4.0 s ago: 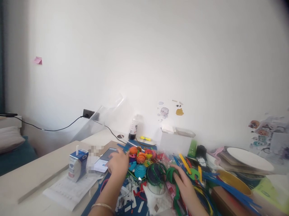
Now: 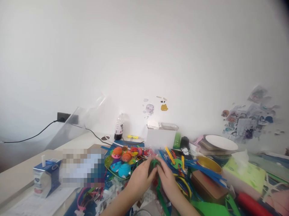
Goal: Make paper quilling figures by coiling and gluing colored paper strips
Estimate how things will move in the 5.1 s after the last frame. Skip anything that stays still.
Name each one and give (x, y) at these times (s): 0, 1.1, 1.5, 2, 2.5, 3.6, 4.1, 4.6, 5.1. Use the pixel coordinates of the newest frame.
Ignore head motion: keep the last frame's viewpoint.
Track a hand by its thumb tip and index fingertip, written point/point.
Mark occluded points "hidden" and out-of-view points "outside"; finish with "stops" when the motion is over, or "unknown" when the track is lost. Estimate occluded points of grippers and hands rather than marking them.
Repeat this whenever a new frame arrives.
green paper strip coil with red center: (154, 166) (148, 160) (144, 157) (151, 165) (142, 152) (143, 155) (144, 154) (142, 155) (142, 159)
left hand: (155, 169)/(156, 158) (151, 158)/(149, 155) (147, 155)/(144, 151) (151, 169)/(153, 164) (143, 151)/(141, 147) (145, 150)/(146, 147) (145, 151)/(145, 148) (143, 150)/(143, 148) (144, 153)/(145, 152)
right hand: (158, 165)/(154, 157) (162, 160)/(157, 154) (160, 167)/(157, 154) (166, 159)/(162, 157) (169, 155)/(167, 155) (159, 159)/(152, 171) (165, 157)/(158, 169) (163, 159)/(164, 164) (170, 158)/(168, 161)

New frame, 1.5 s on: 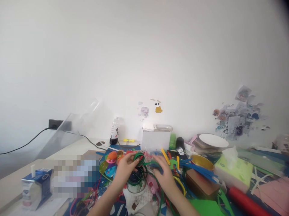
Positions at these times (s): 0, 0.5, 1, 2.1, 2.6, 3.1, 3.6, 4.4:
green paper strip coil with red center: (139, 160) (145, 168) (136, 155) (137, 158) (137, 157) (136, 158) (137, 162) (147, 170)
left hand: (141, 158)/(139, 154) (145, 171)/(147, 166) (137, 154)/(135, 150) (139, 153)/(140, 150) (139, 153)/(139, 151) (137, 153)/(137, 151) (139, 156)/(140, 155) (148, 170)/(152, 165)
right hand: (154, 168)/(152, 156) (159, 161)/(156, 159) (162, 156)/(161, 156) (153, 160)/(146, 173) (158, 158)/(152, 170) (156, 160)/(158, 165) (164, 159)/(162, 162) (155, 166)/(151, 165)

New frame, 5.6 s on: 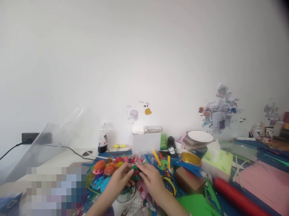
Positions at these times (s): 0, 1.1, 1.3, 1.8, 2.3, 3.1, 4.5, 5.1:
green paper strip coil with red center: (135, 173) (135, 172) (135, 177) (137, 174) (137, 172) (135, 173) (136, 177) (137, 181)
left hand: (136, 169)/(133, 171) (135, 167)/(135, 168) (136, 171)/(135, 171) (137, 172)/(135, 172) (137, 170)/(135, 169) (136, 170)/(136, 169) (137, 168)/(132, 179) (139, 171)/(139, 177)

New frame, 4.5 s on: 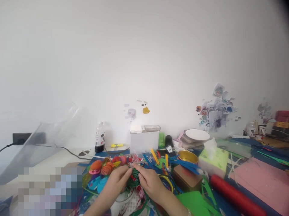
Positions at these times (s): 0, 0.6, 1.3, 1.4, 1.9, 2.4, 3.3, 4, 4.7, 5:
green paper strip coil with red center: (134, 177) (134, 181) (136, 175) (136, 174) (135, 171) (135, 176) (132, 173) (127, 181) (125, 186) (122, 181)
left hand: (134, 168)/(130, 179) (136, 171)/(136, 176) (135, 167)/(135, 172) (135, 166)/(136, 171) (135, 165)/(135, 168) (135, 167)/(135, 169) (131, 164)/(132, 165) (129, 165)/(132, 171) (138, 174)/(136, 185) (130, 164)/(131, 174)
right hand: (139, 175)/(131, 164) (138, 177)/(131, 165) (139, 173)/(134, 161) (140, 172)/(135, 160) (140, 171)/(136, 158) (138, 173)/(133, 161) (135, 180)/(132, 162) (130, 189)/(128, 167) (141, 169)/(139, 172) (149, 159)/(148, 163)

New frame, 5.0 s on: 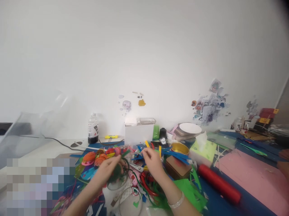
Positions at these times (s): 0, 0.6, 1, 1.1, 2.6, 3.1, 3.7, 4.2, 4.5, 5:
green paper strip coil with red center: (116, 172) (97, 161) (96, 160) (94, 161) (94, 159) (112, 164) hidden hidden hidden hidden
blue and green quilled paper dome: hidden (115, 171) (115, 171) (115, 171) (121, 164) (126, 159) (128, 164) (129, 164) stops
bunch of loose dark green paper loops: hidden (120, 169) (120, 169) (123, 170) (163, 163) stops
left hand: (124, 157)/(124, 166) (100, 147)/(104, 154) (97, 147)/(102, 153) (95, 147)/(101, 153) (105, 151)/(104, 154) (120, 166)/(122, 154) (119, 166)/(124, 159) stops
right hand: (143, 152)/(142, 155) (133, 177)/(131, 161) (141, 169)/(133, 170) (142, 165)/(135, 167) (128, 167)/(125, 160) (133, 164)/(129, 158) (133, 164)/(126, 157) (133, 166)/(129, 155) (134, 166)/(130, 154) (134, 165)/(131, 153)

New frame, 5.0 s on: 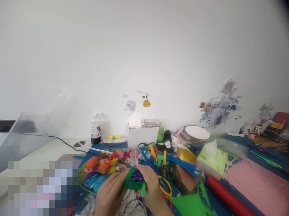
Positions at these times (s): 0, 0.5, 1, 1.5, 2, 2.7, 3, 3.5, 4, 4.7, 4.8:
green paper strip coil with red center: hidden (118, 181) (117, 180) (120, 186) (115, 181) (122, 187) (121, 185) (117, 182) (118, 188) (125, 196) (124, 196)
blue and green quilled paper dome: (135, 178) (134, 172) (123, 165) (133, 165) (145, 160) (142, 162) stops
left hand: (125, 182)/(130, 174) (123, 177)/(126, 170) (125, 166)/(125, 167) (130, 170)/(129, 177) (121, 163)/(122, 167) (128, 172)/(127, 180) (125, 172)/(128, 174) (122, 168)/(125, 174) (129, 176)/(130, 184) (133, 184)/(133, 196) (133, 184)/(133, 197)
right hand: (140, 179)/(137, 166) (142, 177)/(136, 163) (132, 181)/(135, 160) (140, 167)/(141, 160) (148, 158)/(144, 162) (132, 175)/(130, 170) (134, 175)/(129, 172) (129, 182)/(124, 182) (135, 174)/(134, 176) (140, 170)/(137, 173) (140, 171)/(136, 172)

